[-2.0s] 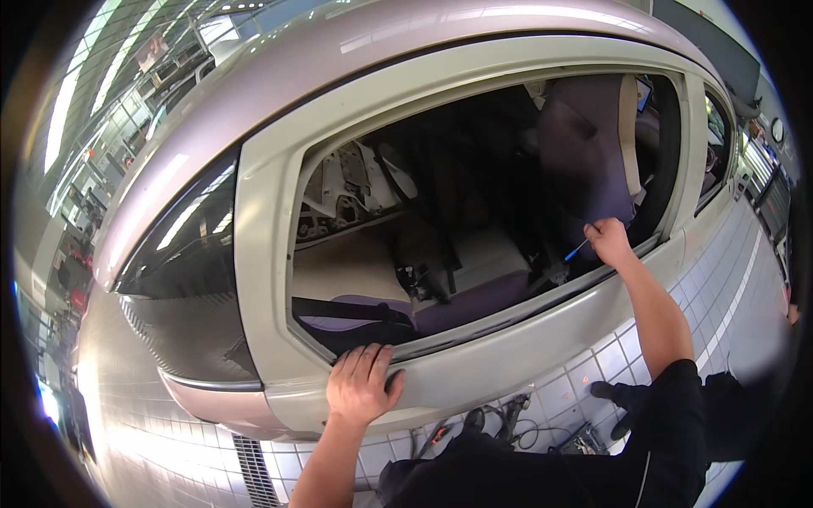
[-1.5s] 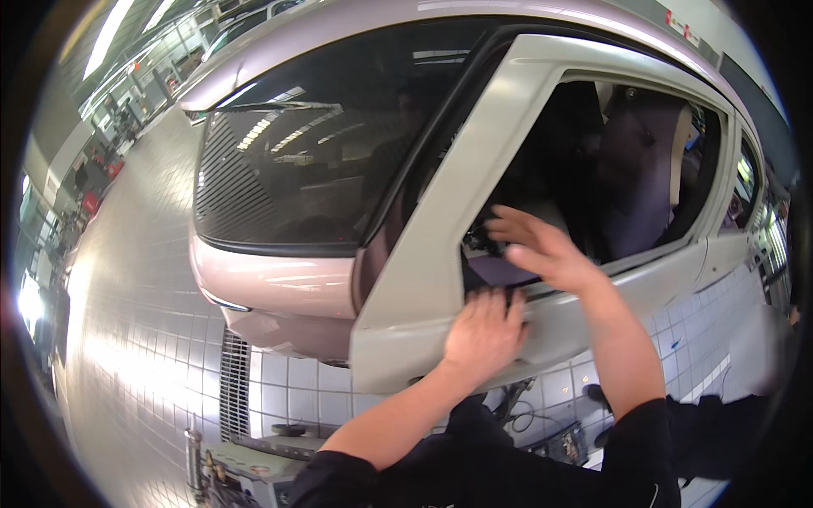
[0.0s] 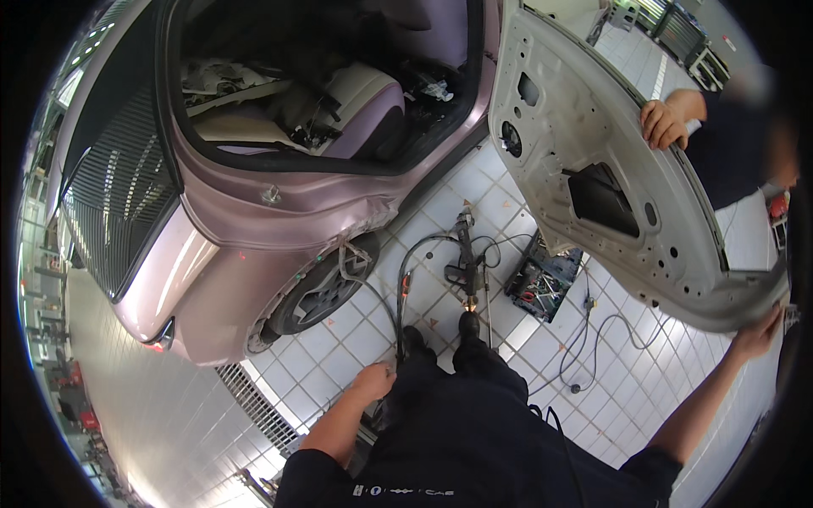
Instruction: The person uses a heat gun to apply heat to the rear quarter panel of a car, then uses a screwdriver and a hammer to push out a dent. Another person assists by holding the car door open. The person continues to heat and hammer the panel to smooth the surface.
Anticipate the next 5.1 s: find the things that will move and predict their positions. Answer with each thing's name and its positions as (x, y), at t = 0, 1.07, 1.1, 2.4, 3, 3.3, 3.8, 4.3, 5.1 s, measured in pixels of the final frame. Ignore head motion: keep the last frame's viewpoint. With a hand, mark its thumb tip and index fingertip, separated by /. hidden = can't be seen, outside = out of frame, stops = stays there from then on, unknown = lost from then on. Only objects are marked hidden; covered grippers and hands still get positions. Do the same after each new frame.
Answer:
grey primed car door: (610, 197) (406, 251) (406, 251) (406, 251) (406, 251) (406, 251) (406, 251) (406, 251) (586, 183)
left hand: (393, 377)/(389, 371) (402, 403)/(403, 414) (399, 404)/(403, 415) (404, 473)/(410, 467) (450, 410)/(460, 416) (449, 418)/(449, 422) (436, 430)/(438, 430) (452, 420)/(451, 422) (450, 470)/(450, 469)
right hand: (771, 314)/(777, 309) (528, 338)/(536, 335) (523, 329)/(531, 325) (425, 262)/(427, 258) (451, 279)/(453, 273) (487, 314)/(500, 303) (538, 367)/(551, 364) (587, 306)/(588, 304) (717, 313)/(718, 307)

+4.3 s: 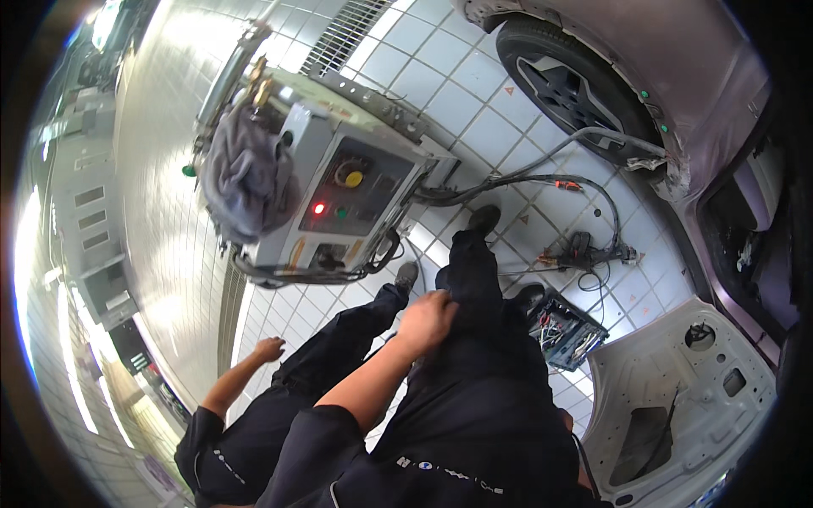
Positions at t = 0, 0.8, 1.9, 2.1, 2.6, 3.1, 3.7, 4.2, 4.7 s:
grey primed car door: (667, 406) (652, 418) (607, 403) stops
black spot welding gun with red trigger: (578, 254) (578, 254) (578, 254) (578, 254) (578, 254) (578, 256) (594, 263) stops
bunch of triangular copper pull tabs: hidden hidden (552, 257) (552, 257) (552, 257) (552, 257) (552, 257) (550, 252) (536, 228)
left hand: (448, 315)/(441, 311) (367, 317)/(365, 311) (412, 296)/(397, 280) (389, 325)/(376, 309) (508, 219)/(516, 214) (505, 209)/(509, 208) (520, 225)/(525, 223) (528, 250)/(534, 251) (519, 224)/(523, 225)
right hand: (552, 410)/(551, 407) outside (451, 401)/(444, 403) (412, 423)/(411, 423) (531, 271)/(529, 275) (550, 260)/(548, 268) (561, 297)/(562, 298) (566, 298)/(570, 298) (564, 305)/(564, 304)

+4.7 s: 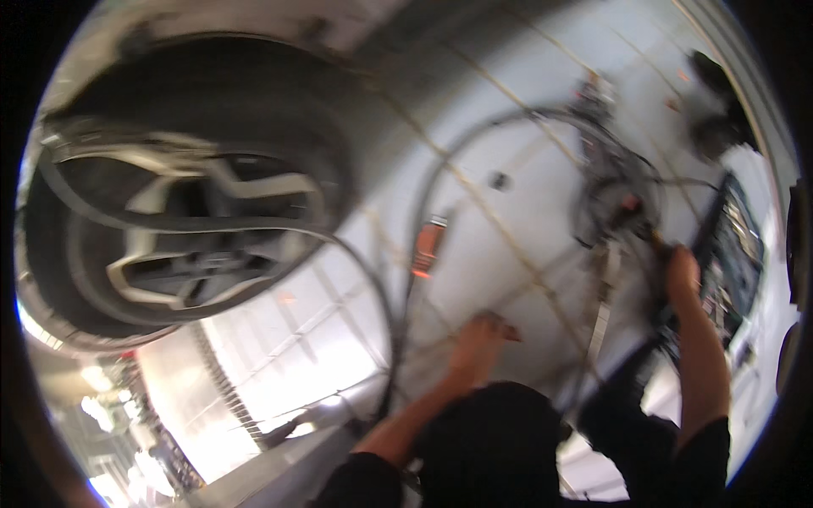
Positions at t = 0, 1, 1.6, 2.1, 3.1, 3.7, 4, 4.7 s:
bunch of triangular copper pull tabs: (506, 330) hidden (485, 336) (472, 360) (444, 325) (373, 352) hidden hidden
left hand: (500, 341)/(506, 332) (529, 358)/(538, 343) (477, 334)/(478, 324) (464, 349)/(469, 346) (479, 293)/(491, 274) (404, 303)/(413, 275) (335, 305)/(336, 306) (297, 301)/(299, 306)
right hand: (675, 261)/(674, 258) (664, 274)/(663, 274) (688, 248)/(686, 241) (678, 263)/(680, 260) (570, 324)/(579, 295) outside outside (673, 410)/(675, 381)

